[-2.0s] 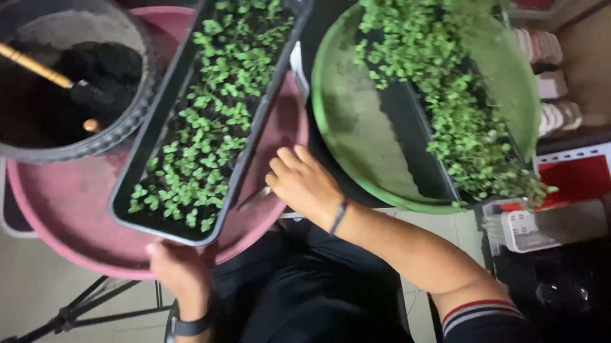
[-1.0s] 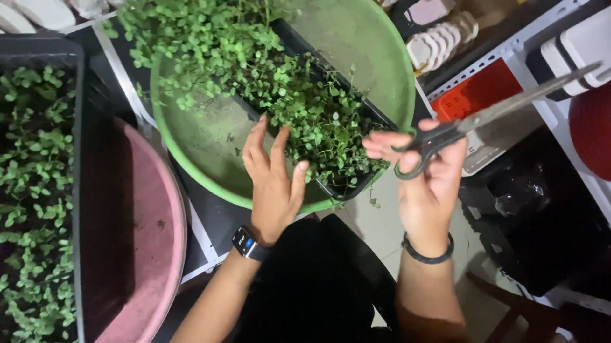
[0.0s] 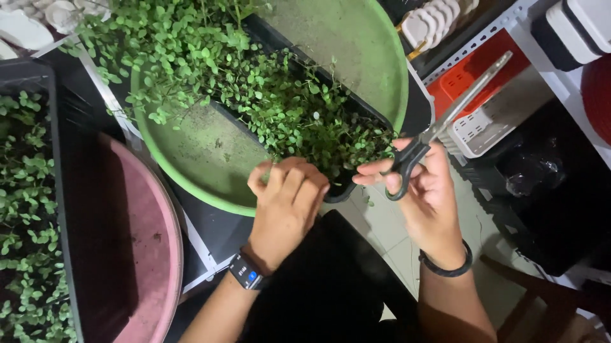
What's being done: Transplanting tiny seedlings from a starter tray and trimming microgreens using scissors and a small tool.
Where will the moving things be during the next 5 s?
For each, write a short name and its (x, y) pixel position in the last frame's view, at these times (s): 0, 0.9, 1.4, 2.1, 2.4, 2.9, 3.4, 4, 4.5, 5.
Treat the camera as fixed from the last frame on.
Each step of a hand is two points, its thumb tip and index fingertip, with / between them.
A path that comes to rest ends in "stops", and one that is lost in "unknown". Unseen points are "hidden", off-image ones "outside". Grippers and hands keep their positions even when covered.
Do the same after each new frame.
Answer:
black-handled scissors: (434, 131) (391, 141) (395, 165) (394, 160) (400, 152) (413, 144) (421, 140) (431, 138) (392, 189) (389, 192)
left hand: (324, 181)/(321, 181) (330, 169)/(328, 151) (345, 156)/(339, 129) (353, 172)/(333, 145) (339, 176)/(336, 175) (340, 168)/(334, 167) (332, 165)/(335, 161) (341, 157)/(333, 154) (339, 157)/(333, 146) (347, 151)/(343, 150)
right hand: (390, 178)/(394, 149) (357, 179)/(365, 152) (348, 164)/(369, 154) (342, 159)/(365, 149) (345, 155)/(365, 144) (361, 155)/(377, 142) (368, 154)/(382, 140) (379, 162)/(396, 140) (412, 219)/(408, 199) (415, 221)/(405, 196)

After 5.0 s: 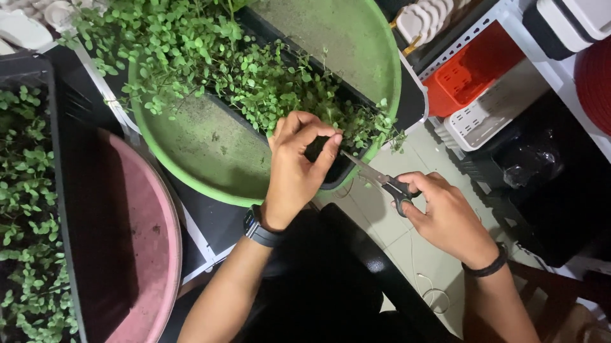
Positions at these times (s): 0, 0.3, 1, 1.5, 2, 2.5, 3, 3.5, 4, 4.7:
black-handled scissors: (384, 180) (388, 175) (380, 166) (380, 165) (321, 179) (178, 267) (156, 267) (139, 271) (116, 275) (116, 275)
small green plant cutting: (339, 134) (325, 122) (331, 131) (325, 128) (213, 172) outside outside outside outside outside
left hand: (340, 137)/(336, 136) (327, 128)/(324, 127) (334, 140)/(332, 133) (331, 138)/(328, 132) (229, 185)/(221, 188) outside outside outside outside outside
right hand: (410, 208)/(400, 184) (412, 204)/(408, 176) (404, 198)/(404, 166) (404, 192)/(403, 162) (336, 208)/(336, 183) (221, 242)/(200, 240) (170, 236)/(173, 243) (166, 244)/(173, 244) (81, 304)/(63, 291) outside

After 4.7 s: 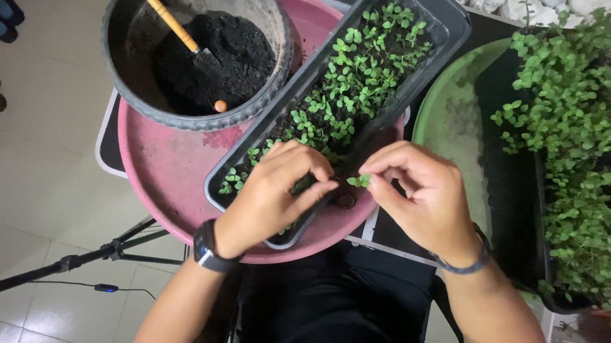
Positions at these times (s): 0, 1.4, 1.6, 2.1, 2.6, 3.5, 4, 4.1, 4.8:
small green plant cutting: (358, 181) hidden hidden hidden hidden (331, 227) (386, 197) (389, 201) (379, 194)
left hand: (338, 186)/(324, 183) (304, 196)/(296, 188) (313, 195)/(305, 185) (307, 176)/(304, 188) (307, 177)/(302, 179) (320, 229)/(322, 229) (352, 211)/(356, 188) (369, 219)/(370, 198) (361, 200)/(358, 194)
right hand: (369, 173)/(368, 177) (367, 173)/(348, 164) (370, 177)/(348, 163) (367, 177)/(350, 166) (360, 179)/(349, 163) (345, 211)/(339, 217) (379, 203)/(384, 202) (380, 208)/(381, 202) (388, 203)/(389, 184)

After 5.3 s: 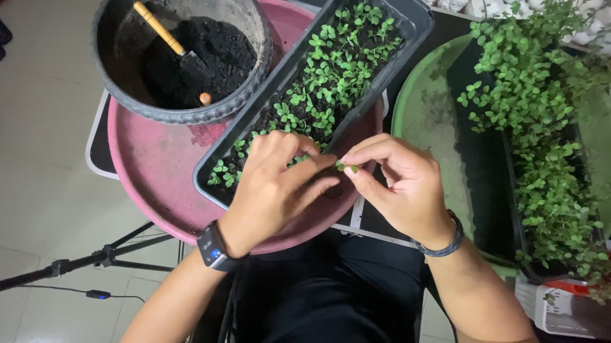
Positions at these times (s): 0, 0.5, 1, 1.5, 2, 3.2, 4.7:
small green plant cutting: (347, 168) (354, 157) (332, 151) hidden hidden hidden hidden
thin metal spatula tool: hidden hidden hidden (198, 135) (196, 135) (194, 136) (341, 146)
left hand: (336, 180)/(332, 159) (314, 168)/(314, 167) (235, 136)/(233, 139) (170, 123)/(164, 129) (163, 123)/(157, 130) (164, 124)/(157, 132) (190, 204)/(168, 187)
right hand: (348, 167)/(349, 165) (367, 157)/(369, 153) (342, 152)/(345, 156) (311, 164)/(313, 163) (307, 166)/(308, 170) (314, 163)/(313, 175) (352, 141)/(342, 145)

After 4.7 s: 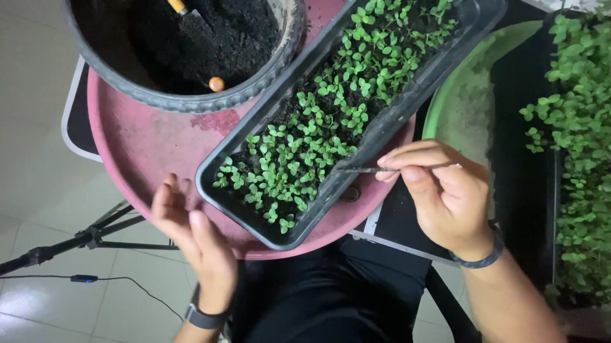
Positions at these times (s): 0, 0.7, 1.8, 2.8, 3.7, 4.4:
dark rectangular planter with small seedlings: (341, 107) (347, 100) (340, 102) (347, 102) (349, 98) (327, 129)
thin metal spatula tool: (390, 169) (354, 159) (351, 175) (443, 117) outside (536, 63)
left hand: (193, 216)/(166, 191) (246, 224)/(215, 193) (247, 225)/(214, 192) (246, 223)/(229, 213) (246, 213)/(233, 190) (192, 222)/(188, 202)
right hand: (407, 166)/(388, 165) (364, 171)/(360, 168) (352, 184)/(350, 182) (482, 128)/(468, 125) outside (564, 64)/(553, 53)

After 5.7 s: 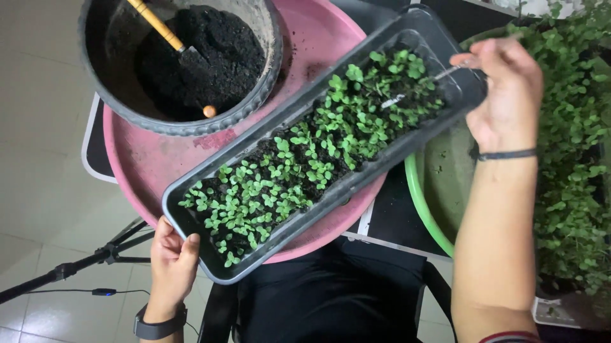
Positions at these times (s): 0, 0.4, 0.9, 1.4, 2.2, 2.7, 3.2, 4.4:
dark rectangular planter with small seedlings: (323, 148) (340, 159) (346, 168) (345, 170) (349, 164) (347, 164) stops
thin metal spatula tool: (449, 72) (487, 108) (494, 140) (492, 154) (373, 213) (367, 216) (356, 203) (363, 198)
left hand: (195, 234)/(191, 215) (199, 221)/(194, 219) (200, 213)/(198, 213) (197, 209)/(200, 203) (323, 243)/(318, 227) (319, 237)/(309, 234) (319, 236)/(308, 238) (294, 211)/(308, 188)
right hand: (482, 42)/(481, 53) (530, 87)/(519, 94) (536, 124)/(525, 128) (523, 142)/(516, 149) (372, 230)/(381, 218) (367, 227)/(372, 216) (356, 217)/(361, 214) (372, 210)/(378, 206)

